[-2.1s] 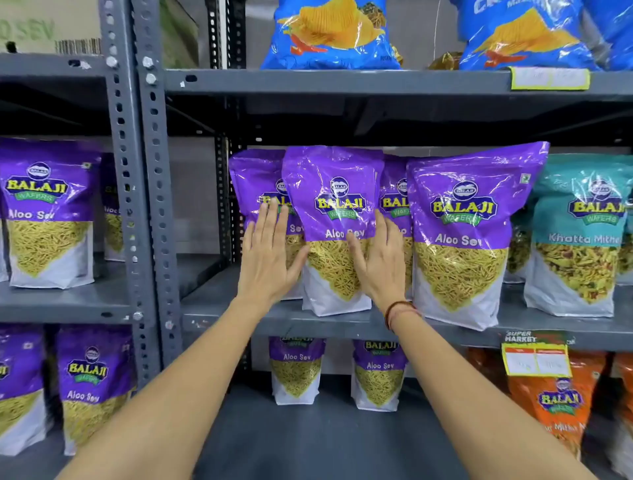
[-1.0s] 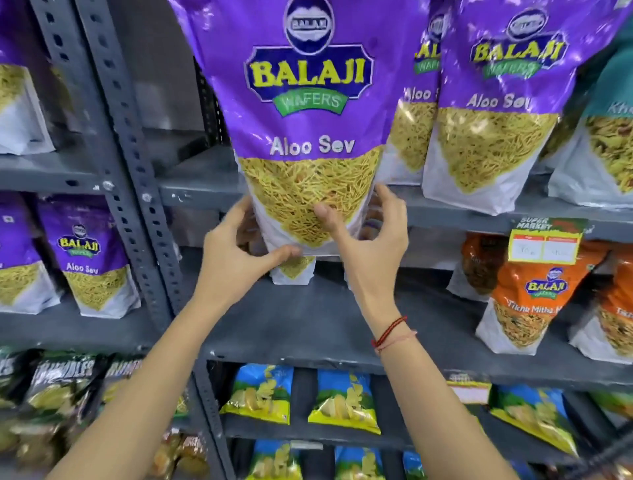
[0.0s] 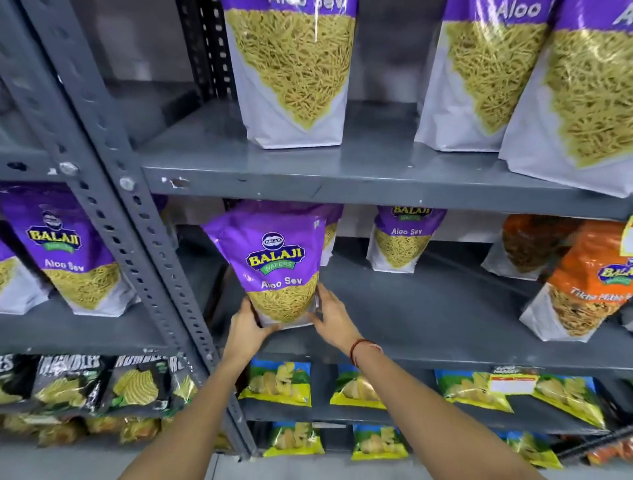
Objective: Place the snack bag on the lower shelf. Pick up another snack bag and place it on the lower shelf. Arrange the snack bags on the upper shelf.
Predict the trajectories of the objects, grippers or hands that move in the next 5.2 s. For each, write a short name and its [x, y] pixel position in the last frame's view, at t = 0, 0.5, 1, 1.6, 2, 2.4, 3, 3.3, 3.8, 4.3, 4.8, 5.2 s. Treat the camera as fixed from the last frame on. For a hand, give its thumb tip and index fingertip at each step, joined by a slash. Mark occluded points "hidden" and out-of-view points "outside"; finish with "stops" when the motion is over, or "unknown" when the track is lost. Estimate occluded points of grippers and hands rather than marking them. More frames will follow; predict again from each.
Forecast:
purple Balaji Aloo Sev bag: [589, 74] [589, 74] [589, 74] outside outside [518, 236] [427, 286] [420, 279] [416, 282] stops
purple Balaji Aloo Sev bag: [480, 54] [480, 54] [480, 54] [480, 54] [480, 54] [480, 54] [480, 54] [480, 54] [480, 54] [480, 54] [504, 5] [570, 1]
left hand: [282, 326]/[256, 299] [287, 313]/[261, 295] [489, 152]/[486, 138] [550, 163]/[533, 103] [629, 243]/[592, 117] [502, 351]/[466, 279] [402, 335]/[394, 295] [400, 323]/[389, 290] [437, 295]/[423, 265] [466, 126]/[438, 72] [461, 139]/[446, 105] [511, 147]/[493, 112]
right hand: [308, 314]/[311, 281] [321, 306]/[328, 282] [579, 170]/[608, 147] [599, 135]/outside outside [519, 344]/[567, 288] [420, 338]/[443, 306] [416, 328]/[435, 297] [460, 278]/[470, 262] [516, 118]/[577, 73] [495, 133]/[514, 102] [550, 138]/[574, 100]

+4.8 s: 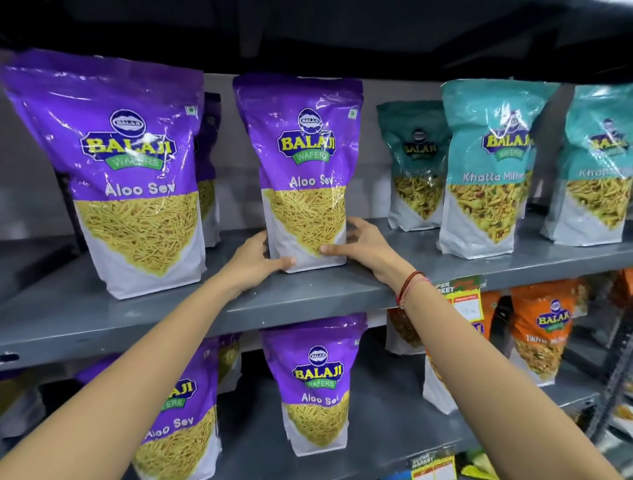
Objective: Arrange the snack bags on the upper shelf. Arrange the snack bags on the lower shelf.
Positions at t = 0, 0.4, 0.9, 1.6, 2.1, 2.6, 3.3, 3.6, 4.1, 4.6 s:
purple Balaji Aloo Sev bag: [306, 172] [339, 171] [326, 176] [326, 176] [338, 179] stops
purple Balaji Aloo Sev bag: [132, 178] [132, 178] [132, 178] [132, 178] [132, 178] [140, 182] [150, 183] [152, 183] [153, 180] [166, 261]
left hand: [295, 263]/[284, 237] [326, 265]/[313, 240] [308, 276]/[301, 254] [310, 277]/[308, 261] [192, 234]/[186, 216] [135, 293]/[123, 256] [121, 299]/[128, 250] [120, 301]/[130, 251] [129, 300]/[111, 250] [117, 447]/[125, 426]
right hand: [318, 254]/[332, 228] [350, 254]/[364, 225] [340, 261]/[353, 225] [346, 260]/[357, 226] [273, 216]/[295, 196] [151, 281]/[187, 237] [157, 280]/[201, 241] [162, 295]/[200, 250] [172, 285]/[206, 239] [164, 400]/[173, 387]

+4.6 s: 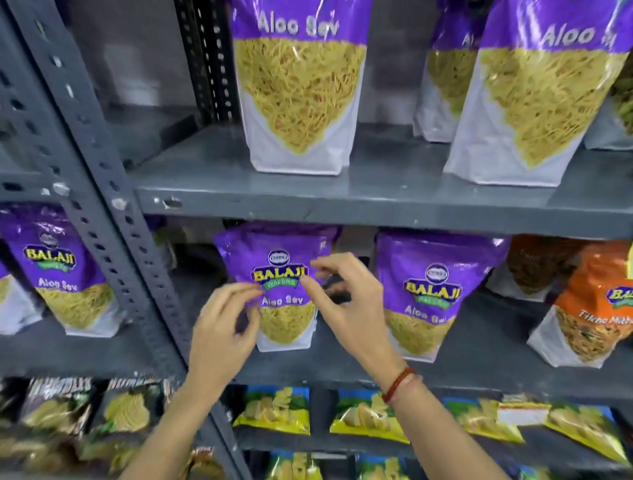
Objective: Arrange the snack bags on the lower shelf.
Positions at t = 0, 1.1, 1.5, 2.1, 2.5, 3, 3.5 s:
purple Balaji Aloo Sev bag: [281, 288] [298, 290] stops
purple Balaji Aloo Sev bag: [427, 299] [427, 299] [427, 299] [427, 299] [421, 301] [436, 299] [440, 300]
left hand: [255, 305]/[261, 290] [288, 352]/[279, 319] [290, 350]/[278, 319] [374, 361]/[368, 338] [392, 363]/[372, 314] [409, 353]/[399, 326] [415, 358]/[398, 330]
right hand: [304, 276]/[310, 267] [305, 348]/[327, 315] [305, 349]/[327, 316] [418, 351]/[449, 343] [410, 363]/[436, 322] [432, 357]/[450, 322] [432, 362]/[454, 322]

